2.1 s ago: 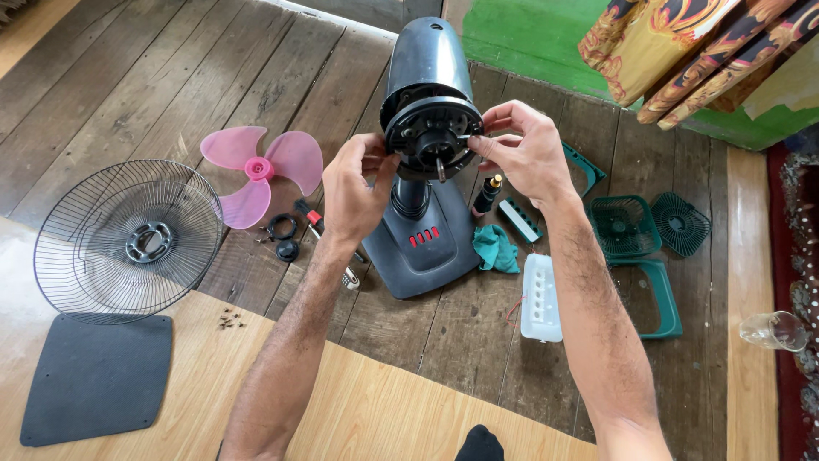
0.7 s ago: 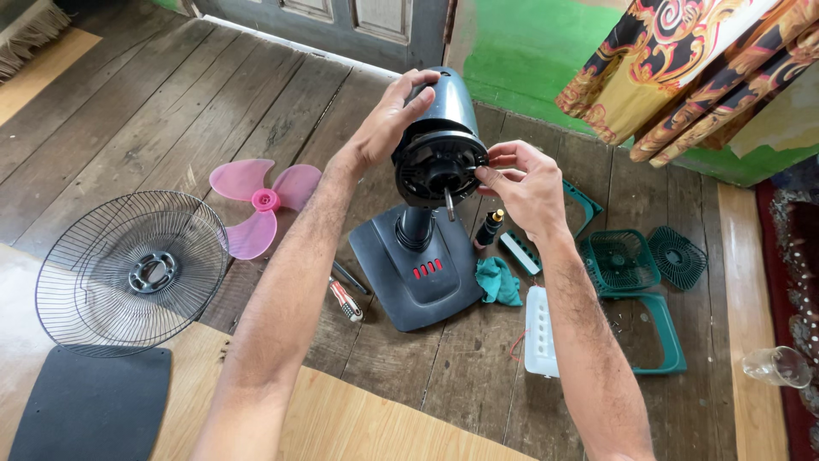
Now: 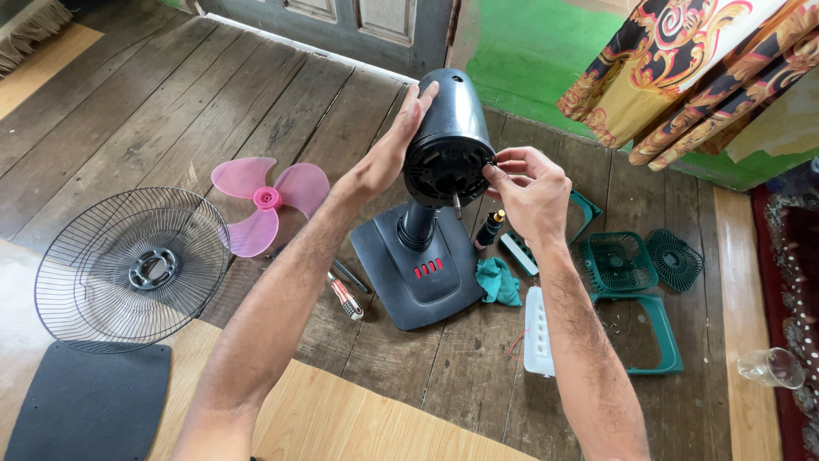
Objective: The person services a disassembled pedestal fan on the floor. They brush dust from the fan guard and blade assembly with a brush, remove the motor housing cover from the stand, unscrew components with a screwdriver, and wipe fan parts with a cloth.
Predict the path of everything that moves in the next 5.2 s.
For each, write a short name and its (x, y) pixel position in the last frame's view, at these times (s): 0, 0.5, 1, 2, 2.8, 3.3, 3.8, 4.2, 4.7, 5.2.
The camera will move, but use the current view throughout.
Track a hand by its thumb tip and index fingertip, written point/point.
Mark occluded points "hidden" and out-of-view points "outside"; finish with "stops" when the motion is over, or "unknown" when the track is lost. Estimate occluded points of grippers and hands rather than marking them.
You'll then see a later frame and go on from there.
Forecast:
round black front motor cover plate: (449, 169) (453, 169) (461, 172) (465, 185) (476, 189) (475, 192) (473, 193) (465, 188) (477, 192) (485, 190)
dark grey fan motor housing: (450, 108) (451, 109) (461, 109) (464, 126) (475, 129) (474, 131) (474, 124) (475, 123) (480, 125) (481, 122)
left hand: (412, 105)/(431, 82) (430, 169)/(413, 110) (434, 163)/(429, 117) (433, 184)/(434, 144) (446, 191)/(458, 110) (443, 193)/(460, 116) (450, 161)/(467, 112) (450, 161)/(466, 109) (468, 165)/(473, 106) (456, 225)/(458, 113)
right hand: (487, 167)/(494, 158) (491, 164)/(502, 156) (492, 172)/(507, 143) (469, 175)/(458, 111) (480, 178)/(471, 118) (469, 178)/(467, 122) (467, 173)/(466, 152) (466, 167)/(465, 152) (487, 171)/(490, 161) (488, 155)/(491, 146)

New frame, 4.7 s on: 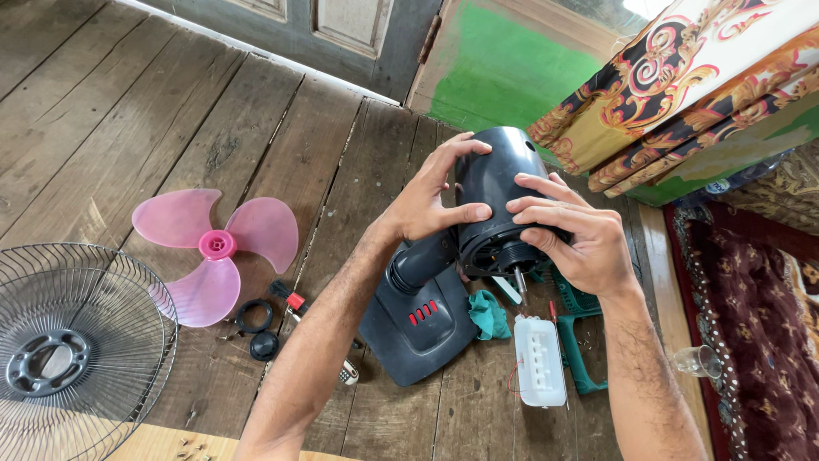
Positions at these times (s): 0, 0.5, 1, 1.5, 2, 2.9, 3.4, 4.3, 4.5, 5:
round black front motor cover plate: (507, 251) (507, 244) (501, 232) (480, 229) (463, 222) (464, 229) (452, 215) (428, 217) (428, 218) (446, 219)
dark grey fan motor housing: (500, 175) (500, 172) (503, 169) (495, 166) (499, 165) (514, 177) (501, 168) (475, 158) (481, 160) (490, 165)
left hand: (486, 217)/(482, 148) (467, 276)/(467, 155) (459, 259)/(457, 165) (455, 250)/(446, 150) (473, 218)/(449, 135) (466, 225)/(468, 177) (466, 214)/(452, 157) (483, 194)/(466, 123) (478, 176)/(456, 115) (424, 218)/(413, 169)
right hand: (518, 230)/(519, 218) (519, 213)/(519, 201) (508, 209)/(511, 193) (536, 234)/(531, 206) (501, 223)/(507, 207) (494, 223)/(501, 210) (463, 243)/(477, 184) (449, 250)/(478, 163) (457, 242)/(478, 201) (485, 228)/(488, 213)

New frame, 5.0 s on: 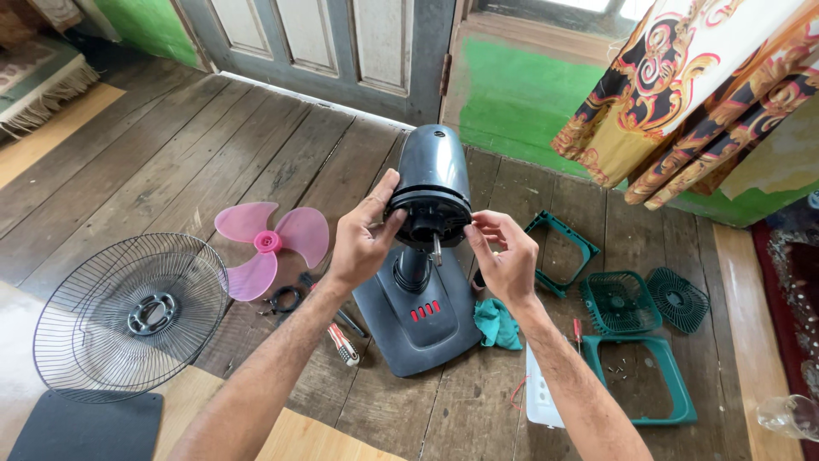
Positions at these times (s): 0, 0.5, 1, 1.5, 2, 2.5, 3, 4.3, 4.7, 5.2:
round black front motor cover plate: (429, 218) (437, 213) (443, 209) (444, 209) (451, 208) (449, 216) (441, 228) (439, 226) (441, 217) (447, 213)
dark grey fan motor housing: (433, 159) (428, 153) (428, 153) (428, 153) (428, 153) (428, 153) (423, 150) (412, 163) (403, 172) (403, 174)
left hand: (404, 215)/(395, 174) (402, 218)/(394, 195) (397, 218)/(395, 193) (400, 213)/(400, 190) (406, 216)/(406, 195) (409, 229)/(399, 204) (415, 235)/(403, 199) (415, 162)/(361, 144) (417, 162)/(357, 150) (420, 158)/(361, 153)
right hand: (469, 228)/(475, 214) (471, 225)/(479, 208) (475, 219)/(480, 207) (481, 217)/(487, 206) (482, 219)/(487, 207) (502, 201)/(497, 189) (463, 138)/(440, 144) (474, 187)/(480, 165) (414, 261)/(492, 189) (408, 248)/(482, 196)

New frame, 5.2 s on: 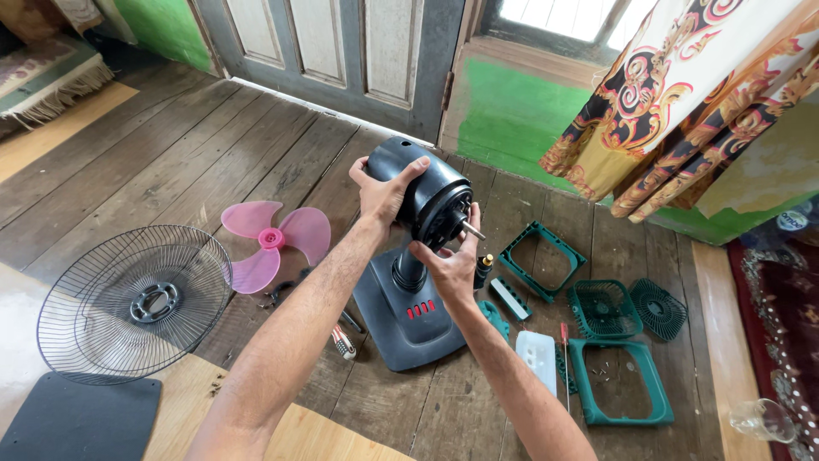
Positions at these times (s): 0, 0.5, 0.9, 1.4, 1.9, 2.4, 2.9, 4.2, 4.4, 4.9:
round black front motor cover plate: (447, 218) (463, 219) (464, 219) (464, 218) (464, 223) (467, 222) (466, 222) (459, 226) (450, 228) (441, 228)
dark grey fan motor housing: (411, 175) (412, 177) (410, 176) (411, 176) (411, 176) (412, 176) (418, 172) (424, 175) (428, 172) (432, 170)
left hand: (425, 163)/(369, 158) (437, 167)/(381, 161) (440, 168)/(382, 164) (440, 172)/(381, 166) (441, 172)/(382, 168) (442, 173)/(383, 168) (450, 221)/(388, 146) (428, 244)/(404, 159) (419, 240)/(409, 153) (410, 240)/(407, 156)
right hand: (410, 247)/(479, 203) (422, 250)/(497, 198) (422, 249)/(491, 198) (423, 247)/(488, 202) (420, 257)/(482, 204) (424, 254)/(499, 195) (423, 253)/(495, 193) (479, 238)/(491, 195) (477, 222)/(483, 195) (471, 216)/(475, 198)

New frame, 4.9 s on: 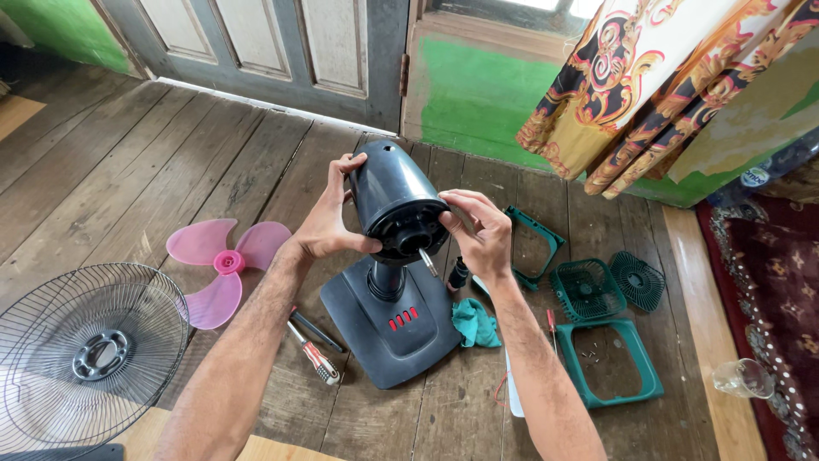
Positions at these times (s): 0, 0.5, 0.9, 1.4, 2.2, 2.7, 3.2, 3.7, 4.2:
round black front motor cover plate: (411, 230) (416, 228) (418, 226) (417, 229) (418, 235) (412, 232) (407, 229) (414, 218) (409, 206)
dark grey fan motor housing: (392, 179) (398, 178) (399, 176) (399, 176) (400, 179) (396, 175) (394, 173) (399, 165) (396, 157)
left hand: (379, 249)/(364, 156) (389, 262)/(363, 152) (396, 269)/(362, 156) (394, 268)/(363, 157) (397, 273)/(360, 161) (392, 272)/(358, 157) (385, 263)/(359, 153) (394, 246)/(366, 149) (389, 233)/(366, 139)
right hand: (442, 216)/(443, 196) (448, 216)/(442, 185) (442, 249)/(446, 186) (447, 246)/(449, 195) (442, 259)/(445, 192) (442, 252)/(443, 187) (441, 250)/(438, 184) (444, 222)/(443, 185) (445, 216)/(444, 173)

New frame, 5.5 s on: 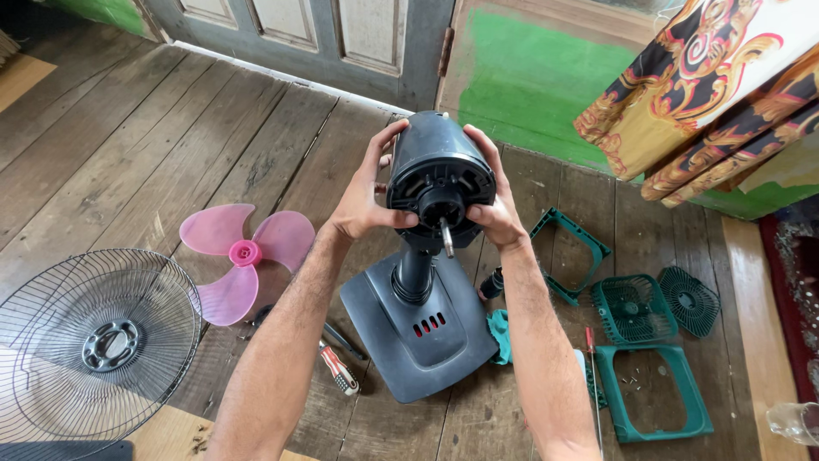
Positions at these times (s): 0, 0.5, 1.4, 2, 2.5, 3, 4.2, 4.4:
round black front motor cover plate: (440, 196) (451, 213) (448, 203) (442, 182) (435, 174) (437, 175) stops
dark grey fan motor housing: (435, 141) (443, 151) (432, 147) (417, 130) (417, 123) (418, 119) stops
left hand: (413, 221)/(402, 122) (428, 236)/(410, 130) (425, 223)/(398, 127) (420, 205)/(376, 129) (405, 209)/(404, 173) (404, 206)/(402, 175) (412, 198)/(403, 173) (412, 204)/(404, 178)
right hand: (469, 214)/(469, 127) (489, 229)/(484, 139) (478, 183)/(473, 138) (468, 150)/(469, 122) (459, 142)/(471, 119) (457, 147)/(473, 119) (461, 151)/(479, 121) (462, 154)/(480, 122)

